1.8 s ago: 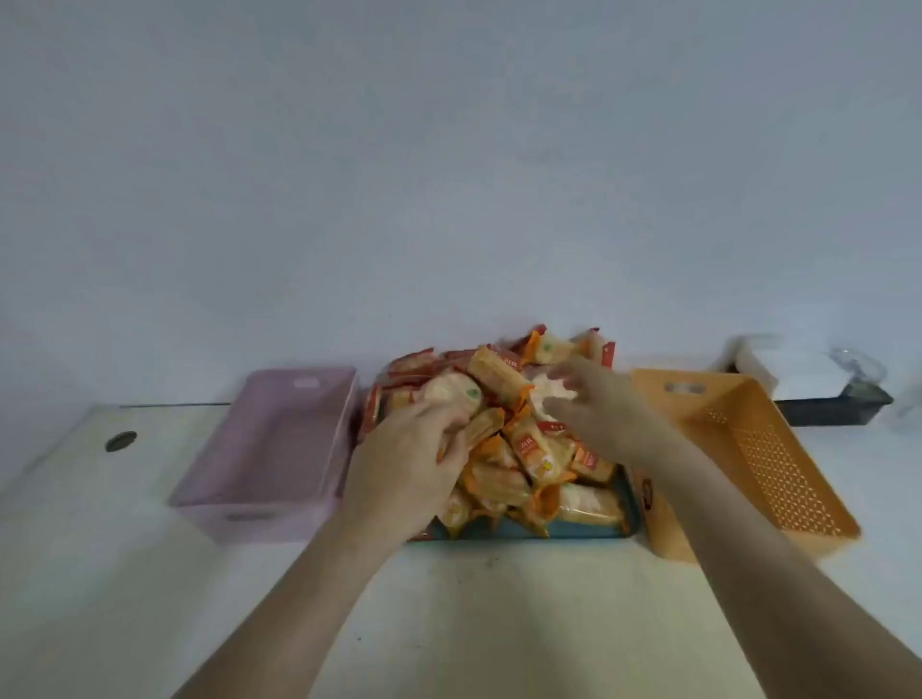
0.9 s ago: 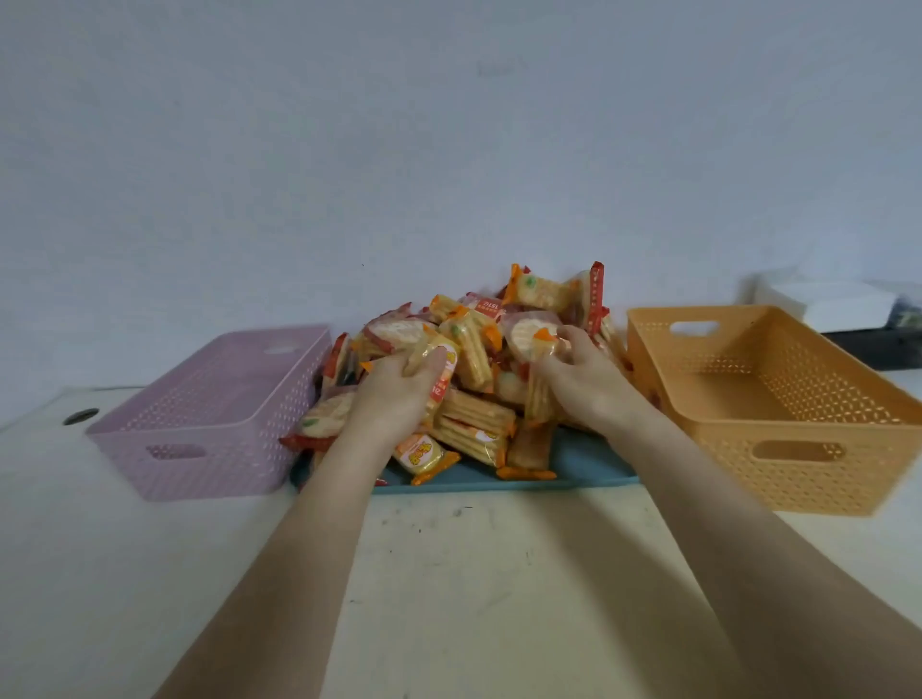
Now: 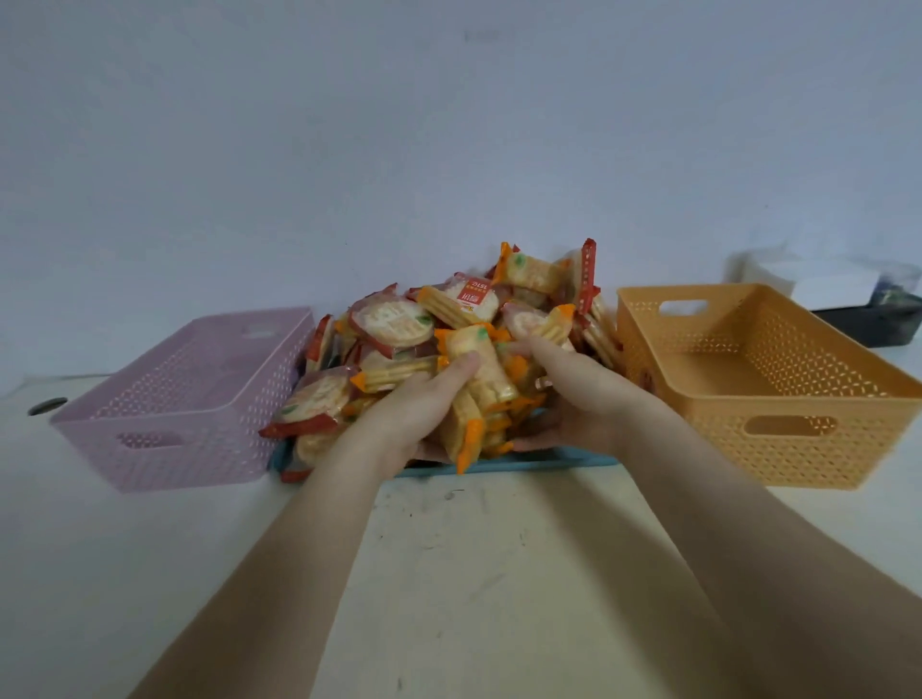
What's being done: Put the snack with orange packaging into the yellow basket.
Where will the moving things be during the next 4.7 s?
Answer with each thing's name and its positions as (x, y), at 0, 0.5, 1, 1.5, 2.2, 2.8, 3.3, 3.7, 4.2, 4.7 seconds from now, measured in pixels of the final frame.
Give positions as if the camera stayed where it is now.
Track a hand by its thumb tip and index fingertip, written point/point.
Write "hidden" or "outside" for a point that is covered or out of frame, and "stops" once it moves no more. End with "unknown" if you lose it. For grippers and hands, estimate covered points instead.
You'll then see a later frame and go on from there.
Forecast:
bunch of orange-wrapped snacks: (490, 392) (591, 216) (730, 367) (730, 367) (730, 367) (730, 367) (730, 367) (730, 367) hidden hidden
bunch of orange-wrapped snacks: hidden hidden hidden (501, 368) (484, 371) (492, 366) (467, 290) (657, 265) (717, 352) (717, 352)
bunch of red-wrapped round rice crackers: hidden (552, 418) (552, 418) (552, 418) (552, 418) (552, 418) (552, 418) (552, 418) (552, 418) (465, 505)
left hand: (484, 352)/(489, 387) (599, 206)/(588, 219) (645, 253)/(659, 226) (493, 365)/(452, 363) (480, 373)/(464, 321) (481, 385)/(486, 333) (412, 240)/(418, 245) (665, 167)/(659, 210) (526, 424)/(538, 396) (468, 545)/(440, 459)
right hand: (499, 348)/(494, 366) (624, 205)/(645, 164) (722, 250)/(697, 221) (504, 417)/(549, 348) (502, 382)/(509, 363) (489, 388)/(500, 325) (461, 278)/(473, 204) (711, 250)/(724, 162) (590, 324)/(569, 304) (485, 453)/(487, 397)

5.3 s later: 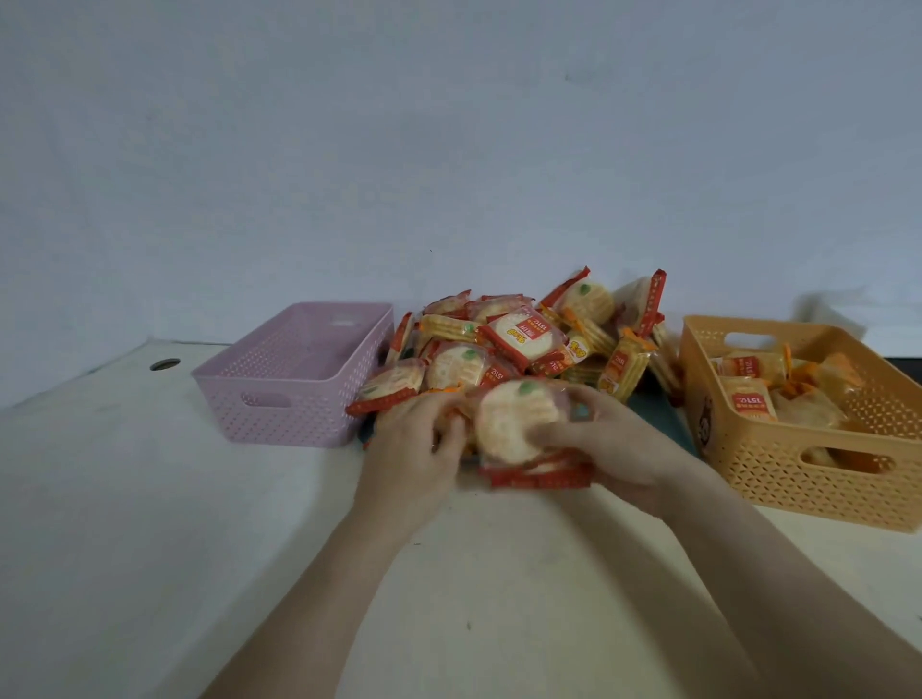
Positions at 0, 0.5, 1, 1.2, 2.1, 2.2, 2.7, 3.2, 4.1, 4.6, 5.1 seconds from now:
bunch of red-wrapped round rice crackers: (521, 429) (506, 370) (514, 365) (516, 361) (332, 301) (298, 355) stops
bunch of red-wrapped round rice crackers: hidden hidden (394, 398) (394, 398) (394, 398) (394, 398) (424, 395) (451, 365) (356, 218) (332, 349) (306, 352)
left hand: (460, 420)/(464, 405) (452, 432)/(411, 354) (481, 378)/(466, 368) (493, 377)/(477, 368) (294, 283)/(267, 262) (277, 305)/(259, 271) (446, 429)/(426, 386) (452, 369)/(416, 359) (368, 198)/(342, 154) (290, 301)/(299, 282) (507, 479)/(518, 396)
right hand: (522, 437)/(528, 398) (508, 370)/(517, 348) (512, 341)/(547, 326) (513, 347)/(519, 329) (294, 266)/(370, 267) (317, 289)/(373, 272) (439, 400)/(413, 375) (444, 370)/(475, 323) (354, 224)/(383, 188) (346, 340)/(333, 322) (522, 497)/(511, 407)

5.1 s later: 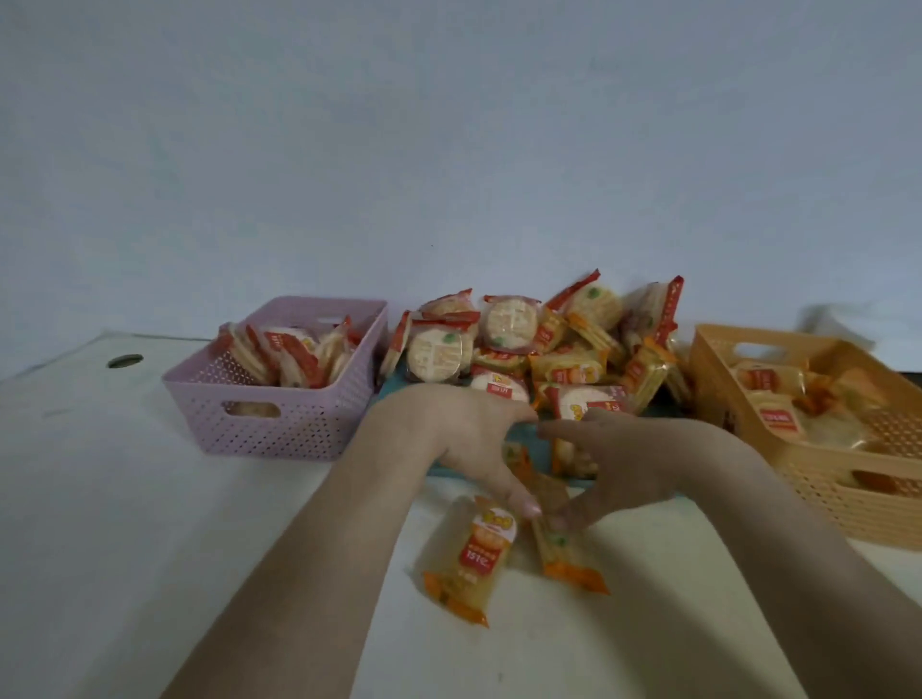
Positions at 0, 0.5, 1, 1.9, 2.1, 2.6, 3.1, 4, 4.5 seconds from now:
yellow plastic basket: (814, 429) (814, 429) (814, 429) (814, 429) (814, 429) (814, 429) (871, 435) (634, 473) (660, 489)
bunch of orange-wrapped snacks: (511, 540) (494, 492) (488, 494) (549, 440) (585, 406) (849, 394) (843, 403) (630, 435) (586, 445)
left hand: (539, 507)/(539, 410) (454, 464)/(494, 425) (457, 536)/(445, 469) (530, 419)/(530, 410) (583, 409)/(571, 380) (841, 298)/(849, 323) (772, 407)/(772, 424) (524, 449)/(501, 388) (543, 483)/(558, 425)
right hand: (551, 524)/(529, 420) (564, 501)/(539, 432) (594, 461)/(614, 461) (558, 448)/(540, 429) (596, 417)/(582, 385) (859, 342)/(883, 309) (893, 392)/(888, 350) (682, 379)/(660, 345) (665, 462)/(629, 471)

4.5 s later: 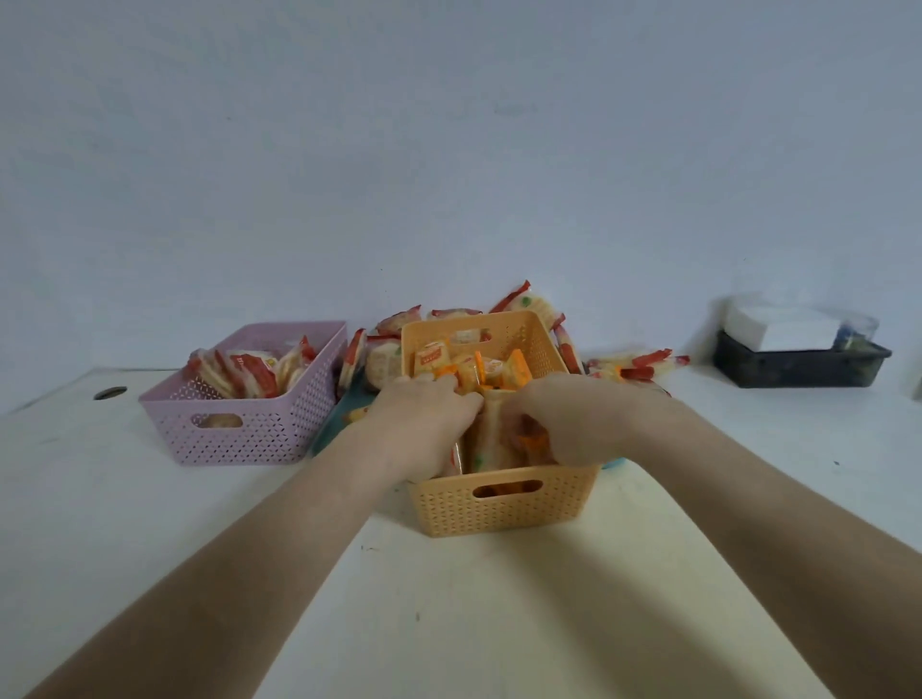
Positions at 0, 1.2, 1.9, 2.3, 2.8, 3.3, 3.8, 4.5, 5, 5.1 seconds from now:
bunch of orange-wrapped snacks: (493, 425) (478, 438) (489, 458) (502, 447) (482, 459) (493, 485) stops
left hand: (460, 460)/(474, 412) (476, 475)/(484, 408) (497, 453)/(508, 457) (481, 429)/(502, 378) (465, 423)/(488, 404) (467, 414)/(473, 431) (449, 451)/(453, 426) (492, 431)/(474, 421) (487, 424)/(510, 389) (492, 437)/(519, 403)
right hand: (550, 431)/(519, 441) (491, 434)/(465, 416) (531, 431)/(513, 437) (550, 404)/(536, 404) (486, 420)/(493, 441) (477, 436)/(474, 446) (481, 419)/(513, 459) (507, 366)/(496, 355) (498, 411)/(518, 409) (501, 403)/(520, 405)

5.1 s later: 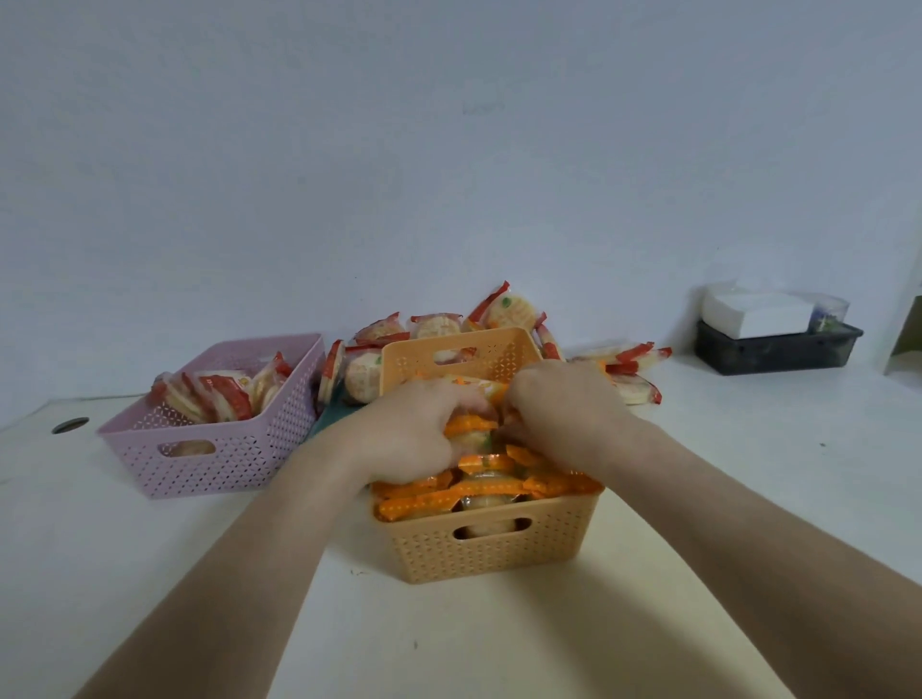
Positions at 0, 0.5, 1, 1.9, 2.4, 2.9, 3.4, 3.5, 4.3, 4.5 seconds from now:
left hand: (482, 446)/(507, 408) (504, 452)/(501, 409) (450, 375)/(474, 359) (451, 446)/(452, 466) (457, 445)/(425, 483) (479, 433)/(461, 471) (466, 446)/(482, 438) (454, 446)/(480, 436) (481, 431)/(485, 395) (500, 439)/(488, 421)
right hand: (488, 410)/(508, 410) (491, 419)/(492, 427) (508, 353)/(492, 347) (471, 409)/(470, 426) (453, 451)/(466, 459) (521, 379)/(501, 378) (530, 431)/(492, 416) (524, 432)/(488, 416) (538, 436)/(494, 431) (534, 435)/(487, 429)

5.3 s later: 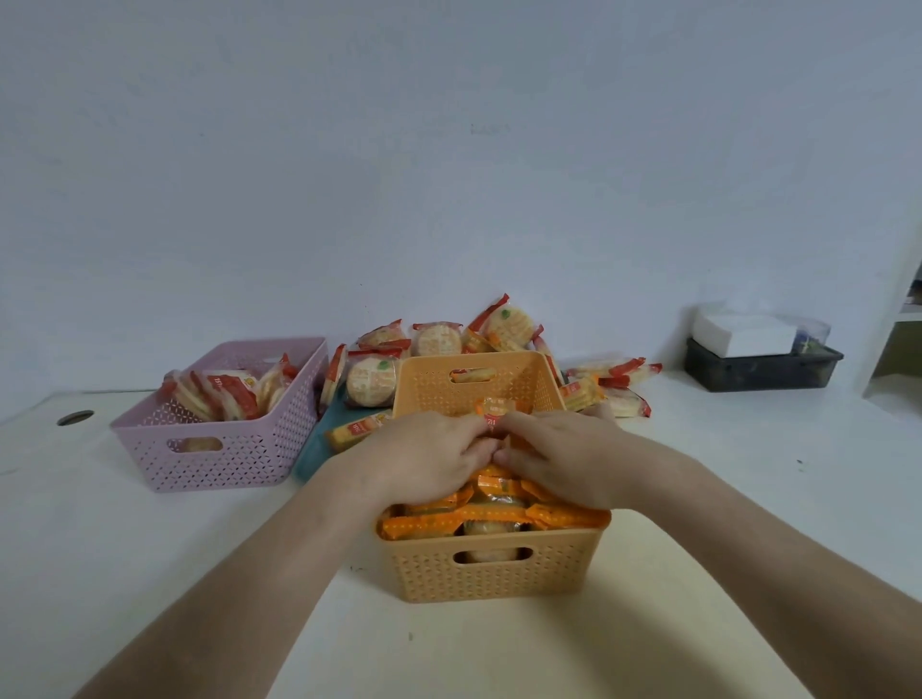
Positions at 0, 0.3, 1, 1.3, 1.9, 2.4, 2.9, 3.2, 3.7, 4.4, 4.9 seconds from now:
left hand: (499, 442)/(495, 444) (503, 444)/(489, 462) (454, 428)/(479, 397) (453, 442)/(470, 409) (467, 438)/(438, 478) (474, 414)/(477, 412) (464, 426)/(482, 404) (469, 434)/(477, 393) (483, 421)/(487, 405) (499, 421)/(507, 405) (484, 401)/(501, 394)
right hand: (487, 446)/(491, 437) (498, 443)/(488, 412) (479, 449)/(460, 428) (494, 436)/(480, 423) (489, 436)/(478, 434) (509, 408)/(496, 404) (515, 406)/(479, 394) (485, 447)/(477, 438) (525, 413)/(497, 418) (525, 451)/(490, 395) (515, 434)/(502, 411)

